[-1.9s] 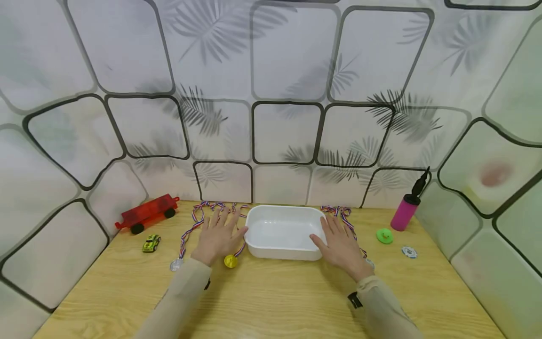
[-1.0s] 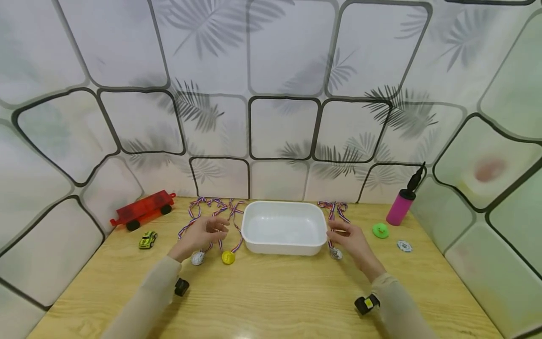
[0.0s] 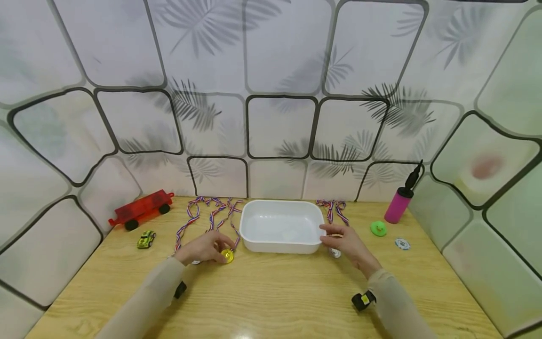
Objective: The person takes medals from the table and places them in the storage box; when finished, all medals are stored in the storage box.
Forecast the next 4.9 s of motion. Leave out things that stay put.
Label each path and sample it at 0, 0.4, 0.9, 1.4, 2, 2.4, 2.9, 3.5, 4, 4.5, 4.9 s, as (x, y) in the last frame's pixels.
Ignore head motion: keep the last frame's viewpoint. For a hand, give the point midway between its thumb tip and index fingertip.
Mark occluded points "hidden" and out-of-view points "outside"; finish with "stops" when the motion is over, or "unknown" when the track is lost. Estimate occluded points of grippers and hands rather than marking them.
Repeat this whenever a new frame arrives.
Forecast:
gold medal with striped ribbon: (227, 255) (228, 246) (226, 220) (228, 205) (227, 184) (227, 171) (232, 151) (245, 139) (259, 170) (276, 192) (284, 199)
left hand: (232, 254) (232, 243) (229, 215) (231, 202) (229, 179) (231, 168) (234, 149) (247, 138) (262, 169) (278, 190) (286, 197)

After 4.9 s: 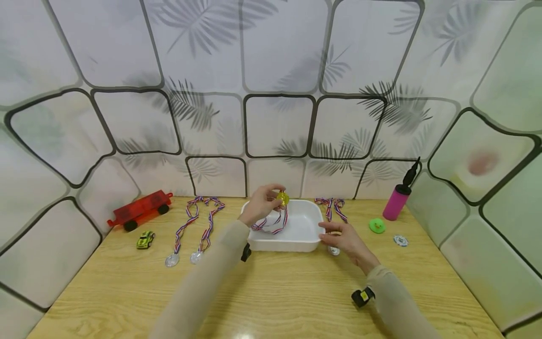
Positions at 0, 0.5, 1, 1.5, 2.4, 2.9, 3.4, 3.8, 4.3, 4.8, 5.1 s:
gold medal with striped ribbon: (283, 198) (290, 206) (301, 212) (303, 221) (308, 229) stops
left hand: (284, 196) (291, 204) (299, 212) (300, 221) (305, 229) (304, 229) (297, 224) (277, 217) (257, 211) (228, 217) (214, 226)

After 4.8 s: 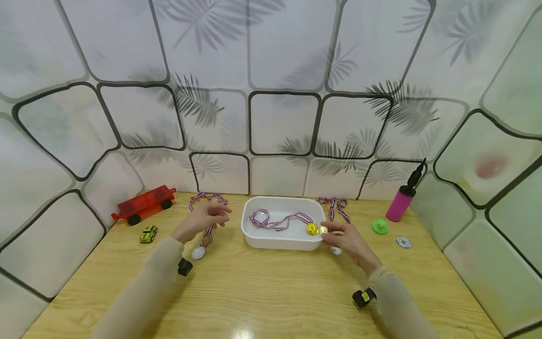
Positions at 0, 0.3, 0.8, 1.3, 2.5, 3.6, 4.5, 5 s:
silver medal with striped ribbon: (198, 252) (198, 252) (198, 252) (199, 251) (217, 232) (223, 188) (224, 161) (232, 144)
left hand: (230, 214) (216, 223) (203, 244) (202, 255) (221, 227) (228, 187) (229, 160) (237, 143)

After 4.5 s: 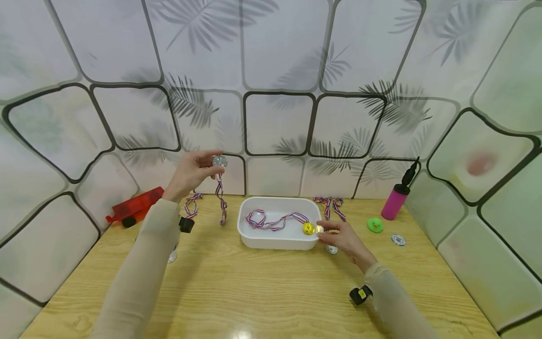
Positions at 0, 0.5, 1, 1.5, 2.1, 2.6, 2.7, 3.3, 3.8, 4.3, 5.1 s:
silver medal with striped ribbon: (219, 162) (227, 145) (244, 147) (256, 164) (272, 182) (279, 198) (280, 203) (290, 215) (295, 225) (296, 228) (296, 229)
left hand: (224, 160) (232, 143) (248, 146) (260, 162) (276, 181) (281, 194) (282, 199) (292, 213) (295, 224) (294, 225) (284, 217)

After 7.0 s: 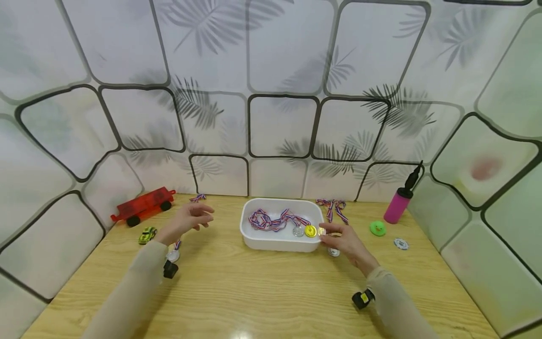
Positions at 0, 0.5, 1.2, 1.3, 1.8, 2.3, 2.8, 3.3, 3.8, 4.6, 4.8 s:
silver medal with striped ribbon: (173, 255) (173, 255) (173, 255) (173, 255) (173, 256) (172, 255) (179, 250) (185, 243) (193, 232) (206, 218) (207, 215)
left hand: (213, 214) (191, 223) (175, 248) (174, 250) (175, 257) (175, 258) (183, 252) (189, 242) (196, 227) (210, 213) (212, 210)

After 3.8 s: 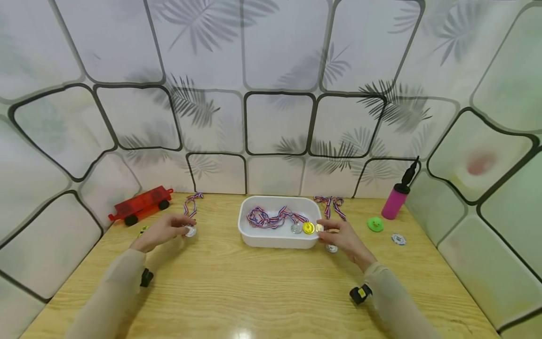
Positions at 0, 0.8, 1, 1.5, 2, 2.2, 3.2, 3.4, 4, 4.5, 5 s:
silver medal with striped ribbon: (191, 231) (204, 217) (205, 214) (209, 210) (211, 201) (211, 193) (216, 162) (218, 158) (226, 140) (240, 137) (251, 159)
left hand: (193, 225) (208, 212) (209, 209) (214, 205) (217, 200) (216, 191) (220, 159) (223, 155) (231, 137) (244, 136) (256, 156)

